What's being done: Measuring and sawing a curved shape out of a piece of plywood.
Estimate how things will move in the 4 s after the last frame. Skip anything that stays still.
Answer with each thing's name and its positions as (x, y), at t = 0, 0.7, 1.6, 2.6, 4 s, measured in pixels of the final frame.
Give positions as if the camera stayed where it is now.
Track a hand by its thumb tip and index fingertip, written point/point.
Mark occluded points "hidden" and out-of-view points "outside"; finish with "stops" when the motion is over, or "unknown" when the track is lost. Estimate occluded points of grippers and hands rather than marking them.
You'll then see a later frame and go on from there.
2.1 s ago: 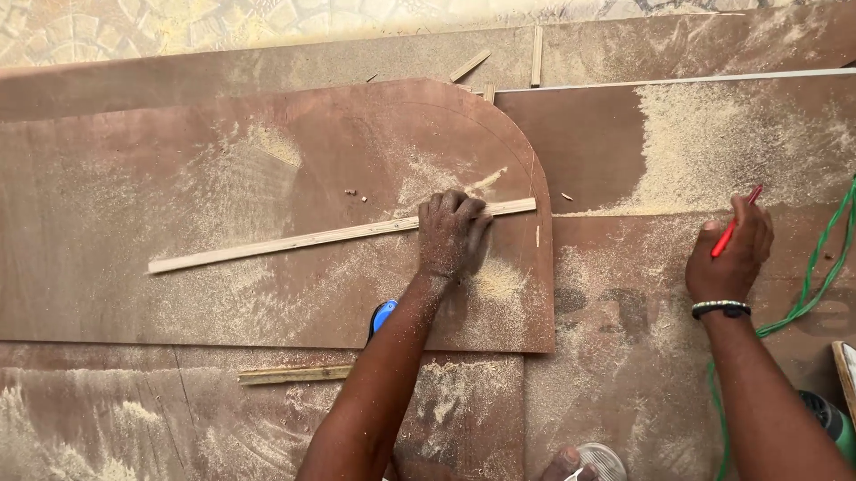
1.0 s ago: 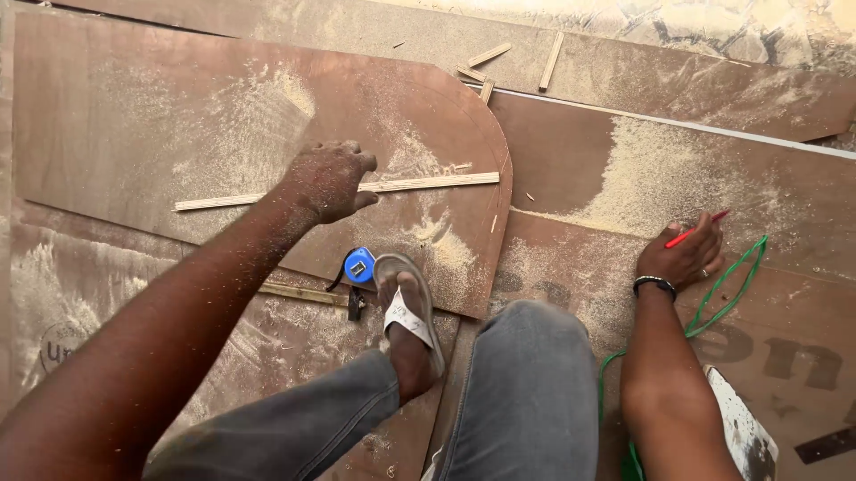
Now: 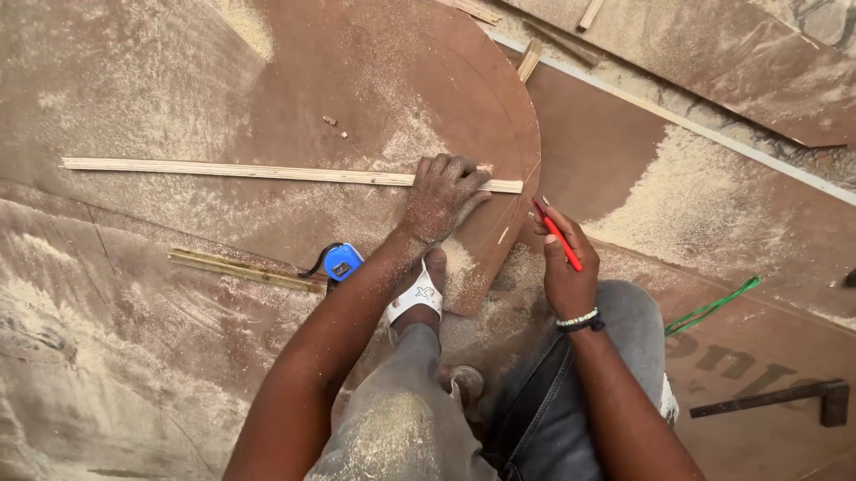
long pale wooden strip: (293, 174) (306, 199) (335, 216) (364, 233) (379, 228)
red pen: (558, 235) (561, 204) (549, 144) (523, 116) (551, 86)
left hand: (487, 196)/(486, 169) (497, 189)/(492, 173) (485, 152)/(475, 138) (490, 133)/(478, 120) (487, 127)/(474, 115)
right hand: (548, 233)/(549, 209) (551, 201)/(549, 179) (542, 142)/(532, 123) (518, 112)/(503, 95) (543, 87)/(525, 82)

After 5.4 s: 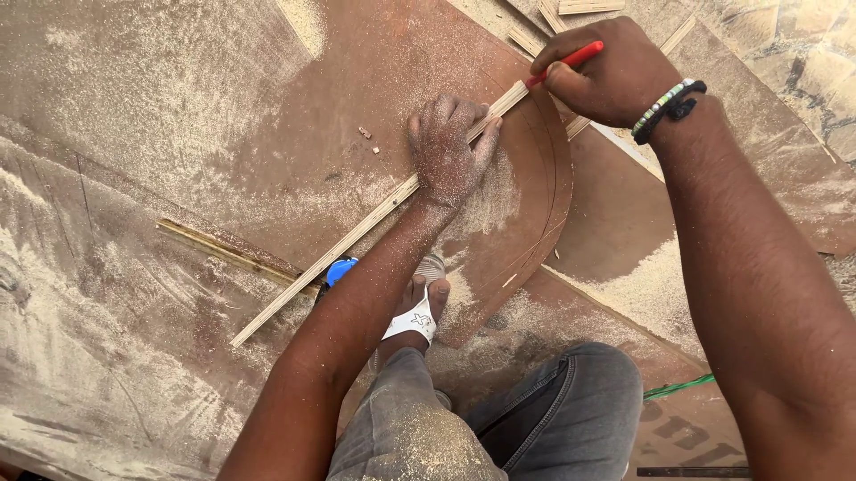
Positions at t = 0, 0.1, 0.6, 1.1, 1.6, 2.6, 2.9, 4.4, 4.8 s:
long pale wooden strip: (380, 211) (379, 210) (380, 213) (382, 215) (381, 218) (382, 213) (378, 213) (351, 225) (352, 234)
red pen: (564, 63) (562, 58) (565, 55) (568, 63) (563, 56) (568, 73) (566, 74) (749, 391) (645, 175)
left hand: (498, 123)/(484, 110) (498, 121)/(482, 110) (498, 121)/(485, 109) (498, 121)/(484, 105) (497, 124)/(484, 107) (495, 119)/(479, 106) (496, 119)/(481, 107) (452, 154)/(417, 108) (445, 116)/(425, 106)
right hand: (552, 70)/(538, 70) (552, 66)/(538, 66) (551, 63)/(539, 62) (554, 68)/(540, 66) (551, 67)/(535, 69) (554, 77)/(538, 69) (553, 77)/(536, 69) (740, 379)/(766, 356) (633, 174)/(621, 155)

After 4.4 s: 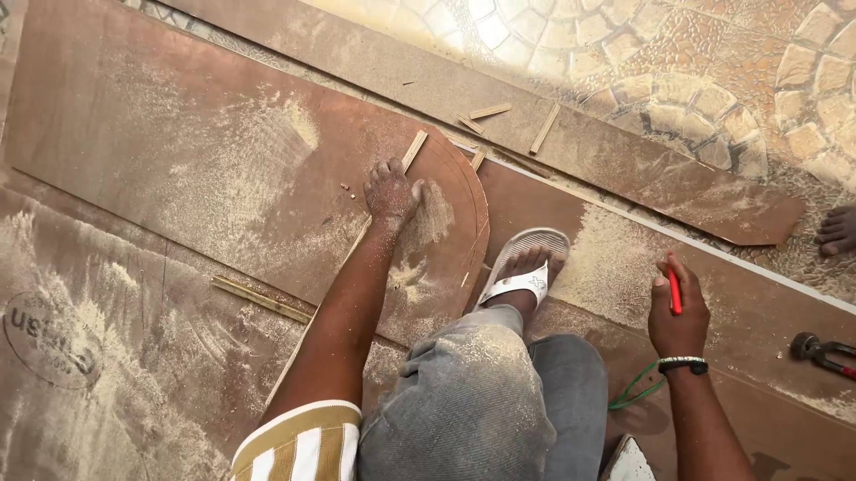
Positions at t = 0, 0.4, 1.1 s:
long pale wooden strip: (353, 249) (353, 242) (371, 228)
red pen: (674, 285) (529, 140) (430, 97)
left hand: (421, 185)/(392, 158) (409, 153)/(396, 152) (416, 146)/(403, 146)
right hand: (661, 274)/(673, 253) (520, 140)/(512, 135) (424, 102)/(419, 100)

